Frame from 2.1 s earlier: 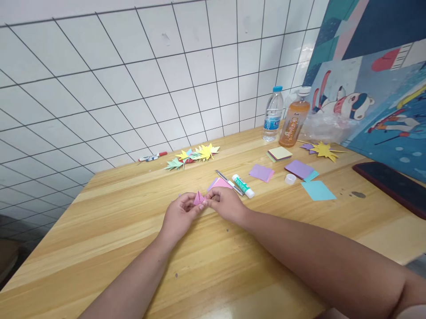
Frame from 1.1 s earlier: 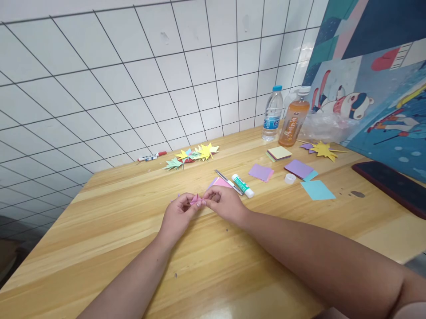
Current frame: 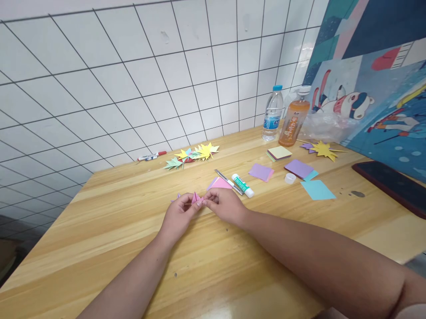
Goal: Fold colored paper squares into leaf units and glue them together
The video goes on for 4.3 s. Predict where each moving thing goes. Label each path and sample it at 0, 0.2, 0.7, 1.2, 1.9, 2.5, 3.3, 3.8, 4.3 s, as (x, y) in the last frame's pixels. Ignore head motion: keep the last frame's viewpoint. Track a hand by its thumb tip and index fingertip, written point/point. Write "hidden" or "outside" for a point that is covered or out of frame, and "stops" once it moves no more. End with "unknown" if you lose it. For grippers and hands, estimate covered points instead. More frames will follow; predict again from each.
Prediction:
right hand: (204, 202)/(204, 202) (204, 202)/(204, 203) (205, 199)/(205, 200) (205, 200)/(204, 200) (204, 202)/(203, 202) (205, 198)/(205, 198) stops

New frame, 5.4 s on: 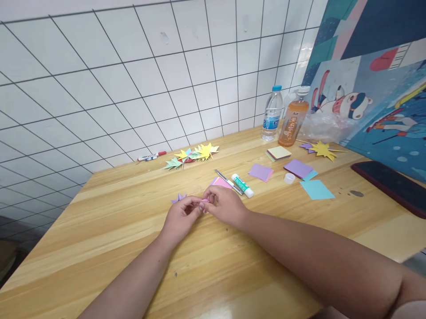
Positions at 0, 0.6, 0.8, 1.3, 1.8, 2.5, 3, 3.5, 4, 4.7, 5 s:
pink folded paper leaf unit: (204, 202) (202, 203) (201, 204) (197, 202) (197, 202) (197, 206) (198, 206) (197, 208) (198, 207) (200, 208) (200, 204)
left hand: (207, 206)/(206, 205) (202, 201)/(200, 199) (202, 201)/(202, 199) (198, 196)/(200, 195) (200, 197)/(201, 202) (200, 199)/(201, 203) (200, 199)/(201, 204) (200, 199)/(199, 204) (200, 199)/(199, 206) (202, 201)/(202, 205) (200, 198)/(202, 200)
right hand: (203, 204)/(205, 201) (208, 197)/(206, 196) (207, 197)/(204, 197) (212, 199)/(200, 199) (208, 199)/(201, 199) (208, 200)/(202, 200) (204, 201)/(202, 200) (203, 203)/(200, 201) (201, 207)/(199, 199) (208, 201)/(203, 190) (210, 199)/(201, 196)

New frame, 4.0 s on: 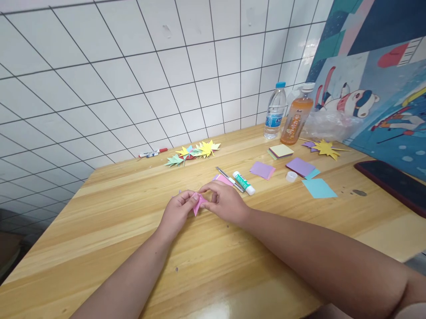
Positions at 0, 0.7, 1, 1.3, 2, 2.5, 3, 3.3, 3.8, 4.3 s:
right hand: (202, 203)/(200, 195) (209, 198)/(204, 187) (211, 196)/(203, 192) (211, 199)/(200, 198) (211, 196)/(205, 188) (205, 199)/(206, 193) (208, 200)/(202, 187) (208, 197)/(202, 194) (206, 198)/(203, 195) (206, 201)/(202, 199)

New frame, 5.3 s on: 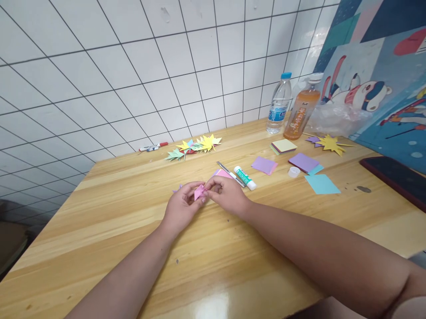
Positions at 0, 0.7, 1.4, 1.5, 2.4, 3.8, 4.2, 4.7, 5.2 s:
pink folded paper leaf unit: (199, 192) (198, 191) (199, 191) (199, 189) (199, 189) (206, 194) (204, 191) (202, 183) (206, 194)
left hand: (209, 197)/(205, 184) (207, 195)/(208, 197) (209, 196)/(210, 197) (207, 195)/(211, 195) (206, 193)/(207, 190) (210, 196)/(209, 199) (210, 196)/(207, 194) (199, 188)/(194, 180) (203, 195)/(200, 181)
right hand: (206, 193)/(205, 191) (205, 191)/(203, 190) (205, 191)/(205, 189) (206, 190)/(203, 189) (204, 188)/(205, 189) stops

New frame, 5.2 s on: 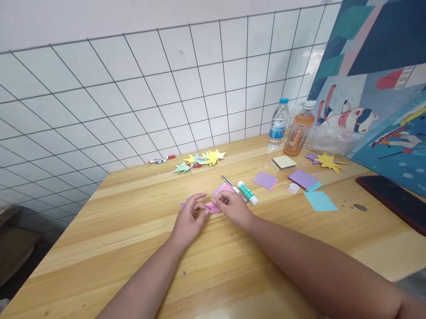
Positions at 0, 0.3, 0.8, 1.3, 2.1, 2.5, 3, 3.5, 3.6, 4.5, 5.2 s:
purple folded paper leaf unit: (183, 205) (184, 204) (185, 202) (198, 208) (218, 217) (219, 218) (221, 220) (220, 219) (220, 219) (216, 214) (211, 223)
green and white glue stick: (248, 193) (248, 193) (248, 193) (245, 191) (242, 205) (233, 218) (233, 220) (232, 218) (232, 218) (237, 207) (229, 217)
left hand: (209, 209)/(206, 195) (195, 201)/(193, 195) (187, 229)/(191, 211) (201, 240)/(206, 218) (230, 249)/(228, 228) (230, 256)/(228, 232) (240, 257)/(229, 235) (239, 255)/(229, 234) (239, 255)/(230, 234) (216, 232)/(225, 224) (210, 229)/(220, 220)
right hand: (213, 200)/(216, 205) (214, 197)/(214, 197) (275, 201)/(281, 193) (247, 192)/(248, 191) (231, 207)/(236, 203) (224, 220)/(227, 216) (223, 218)/(225, 220) (223, 217)/(227, 216) (223, 217)/(227, 215) (229, 205)/(231, 208) (222, 219)/(222, 218)

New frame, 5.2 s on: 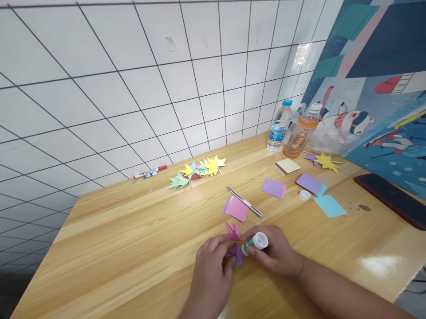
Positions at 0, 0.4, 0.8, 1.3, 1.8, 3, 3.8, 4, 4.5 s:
green and white glue stick: (255, 244) (253, 239) (242, 233) (237, 239) (235, 241) (235, 245) (234, 248) (236, 251) (244, 236)
left hand: (231, 257)/(240, 243) (228, 248)/(230, 243) (230, 247)/(231, 243) (227, 253)/(228, 246) (226, 249)/(228, 247) (222, 252)/(226, 248) (222, 253)/(226, 246) (223, 252)/(226, 247) (224, 246)/(223, 241)
right hand: (248, 248)/(246, 244) (247, 244)/(245, 240) (236, 234)/(237, 235) (232, 246)/(234, 242) (232, 250)/(233, 245) (230, 257)/(234, 249) (231, 262)/(236, 254) (232, 265)/(238, 256) (237, 245)/(236, 239)

